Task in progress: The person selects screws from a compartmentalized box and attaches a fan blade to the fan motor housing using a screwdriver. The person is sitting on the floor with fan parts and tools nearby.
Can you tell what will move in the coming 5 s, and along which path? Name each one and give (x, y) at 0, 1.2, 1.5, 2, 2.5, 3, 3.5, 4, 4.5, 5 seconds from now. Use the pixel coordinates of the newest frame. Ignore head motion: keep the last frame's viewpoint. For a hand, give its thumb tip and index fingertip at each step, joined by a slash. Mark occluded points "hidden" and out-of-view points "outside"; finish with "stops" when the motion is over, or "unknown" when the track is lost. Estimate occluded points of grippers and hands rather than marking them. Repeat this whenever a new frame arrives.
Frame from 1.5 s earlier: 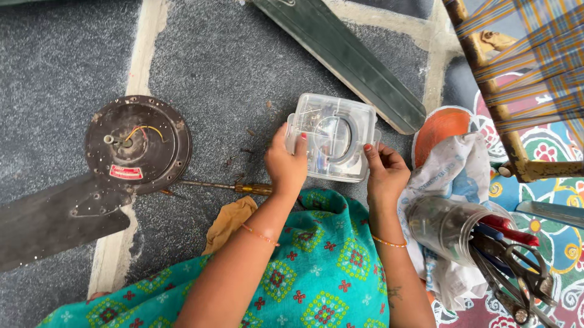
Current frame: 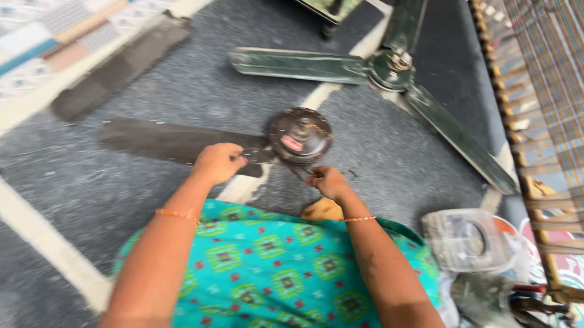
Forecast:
dark brown fan blade: (181, 144) (196, 144) (184, 143) (186, 131) (185, 124) (181, 122) (181, 121) (200, 133) (185, 134) (180, 134)
round brown fan motor housing: (299, 136) (299, 136) (299, 136) (310, 116) (310, 117) (309, 114) stops
left hand: (245, 160)/(240, 149) (262, 174)/(257, 156) (259, 170)/(254, 150) (249, 164)/(252, 119) (246, 165)/(255, 112) (242, 160)/(251, 109) (245, 160)/(243, 103) (233, 140)/(219, 159) (225, 144)/(220, 146) (229, 140)/(222, 141)
right hand: (310, 178)/(315, 170) (314, 177)/(320, 148) (328, 183)/(336, 176) (326, 146)/(346, 128) (329, 150)/(331, 145) (274, 160)/(278, 148) (269, 147)/(270, 144) (276, 156)/(281, 146) (340, 122)/(343, 99) (331, 135)/(341, 114)

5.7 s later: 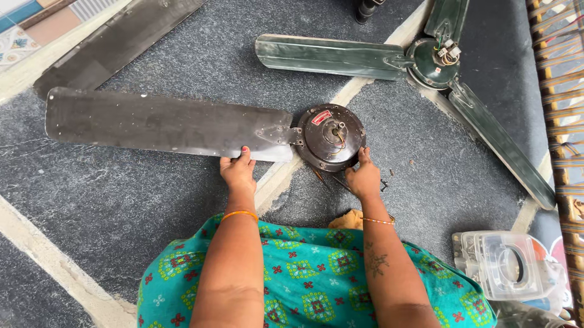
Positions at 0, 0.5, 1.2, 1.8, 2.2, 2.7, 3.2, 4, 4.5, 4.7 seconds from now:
dark brown fan blade: (173, 125) (174, 132) (175, 140) (179, 136) (186, 146) (195, 141) (168, 135) (162, 127) stops
small dark screw: hidden hidden hidden hidden hidden hidden (370, 180) (300, 130) stops
left hand: (248, 148)/(238, 146) (249, 151)/(241, 148) (251, 155)/(243, 154) (252, 152)/(244, 150) (245, 159)/(238, 158) (247, 157)/(239, 154) (248, 153)/(240, 151) stops
right hand: (350, 169)/(363, 146) (350, 169)/(363, 147) (349, 168)/(362, 145) (349, 170)/(362, 147) (388, 151)/(385, 146) (377, 183)/(375, 178) (371, 183)/(370, 181) (303, 129)/(307, 128) (304, 129)/(305, 126) (307, 123)/(304, 123)

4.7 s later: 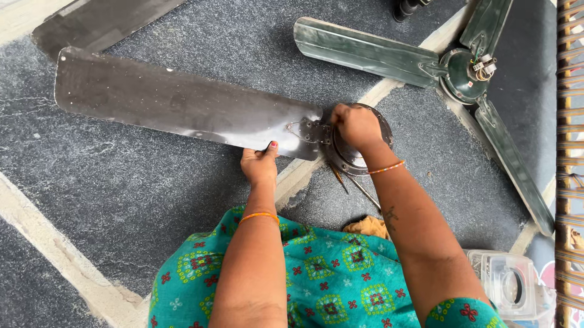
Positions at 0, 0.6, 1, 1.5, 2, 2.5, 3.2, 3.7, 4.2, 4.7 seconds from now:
dark brown fan blade: (190, 103) (190, 101) (190, 103) (193, 111) (195, 109) (195, 115) (223, 119) (206, 115) (194, 108) (186, 109)
small dark screw: hidden hidden hidden hidden hidden hidden (397, 183) (397, 178) (417, 149) (341, 116)
right hand: (340, 120)/(336, 119) (341, 126)/(334, 126) (341, 126)/(334, 125) (340, 129)/(333, 127) (347, 124)/(341, 122) (423, 162)/(422, 156) (400, 187)/(400, 184) (393, 182)/(392, 179) (426, 147)/(422, 143) (340, 117)/(338, 112)

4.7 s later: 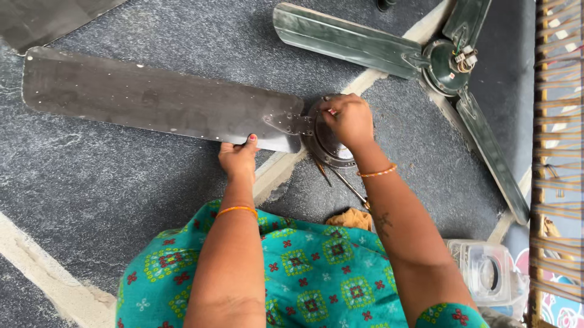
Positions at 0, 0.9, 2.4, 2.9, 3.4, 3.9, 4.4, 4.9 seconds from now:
dark brown fan blade: (166, 101) (170, 105) (170, 106) (180, 108) (183, 110) (175, 103) stops
small thin orange-brown screwdriver: (323, 172) (323, 172) (323, 172) (323, 172) (324, 172) (335, 181) (342, 111) (334, 110)
small dark screw: (325, 111) (311, 119) (311, 120) (318, 122) stops
right hand: (324, 112)/(321, 107) (318, 118)/(315, 114) (321, 122)/(314, 116) (366, 190)/(365, 184) (331, 183)/(330, 176) (334, 187)/(330, 180) (342, 114)/(351, 104) (334, 115)/(336, 105)

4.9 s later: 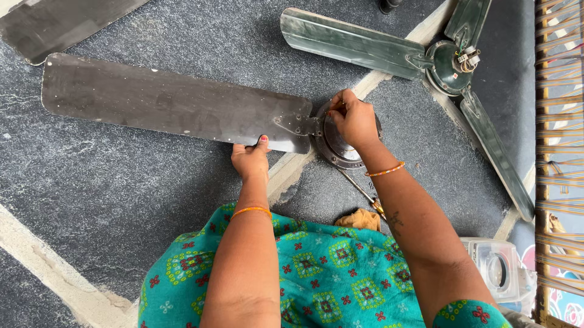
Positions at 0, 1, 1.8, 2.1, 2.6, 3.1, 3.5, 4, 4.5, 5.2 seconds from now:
dark brown fan blade: (178, 104) (178, 103) (179, 107) (189, 115) (195, 117) (193, 118) (192, 117) (192, 117) (195, 122) (236, 114)
small thin orange-brown screwdriver: (334, 108) (326, 112) (326, 111) (321, 111) (323, 112) (323, 111) (315, 111) (349, 110) (355, 209) (335, 197)
left hand: (266, 137)/(254, 130) (265, 138)/(254, 131) (266, 138)/(255, 132) (266, 140)/(254, 134) (268, 138)/(271, 155) (279, 140)/(283, 161) (281, 143)/(284, 163) (282, 143)/(286, 161) (282, 143)/(282, 168) (295, 144)/(288, 153)
right hand: (334, 113)/(336, 103) (326, 111)/(331, 108) (328, 111)/(335, 107) (320, 107)/(331, 105) (329, 110)/(332, 106) (333, 110)/(332, 102) (314, 110)/(321, 106) (355, 106)/(360, 110) (349, 208)/(353, 205) (401, 171)/(398, 170)

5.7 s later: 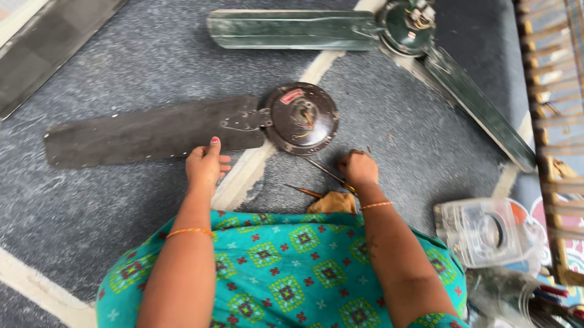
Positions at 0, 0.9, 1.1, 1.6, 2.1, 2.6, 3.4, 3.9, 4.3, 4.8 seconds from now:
dark brown fan blade: (155, 133) (147, 141) (149, 142) (142, 142) (136, 136) (132, 135) (141, 134) (164, 140) (165, 136) (167, 136)
small dark screw: (341, 164) (285, 135) (267, 129) (269, 132) (268, 134) (267, 135) (321, 140) (372, 169) hidden hidden
left hand: (217, 138)/(220, 151) (208, 150)/(198, 150) (208, 155)/(191, 151) (201, 156)/(189, 153) (203, 155)/(190, 152) (201, 157)/(188, 152) (203, 153)/(191, 150) (201, 159)/(193, 155) stops
right hand: (341, 166)/(343, 165) (284, 135)/(286, 132) (271, 130)/(271, 127) (271, 134)/(273, 126) (272, 137)/(272, 128) (274, 140)/(271, 132) (323, 145)/(324, 134) (373, 172)/(373, 167) (364, 178)/(356, 172) (369, 186)/(373, 179)

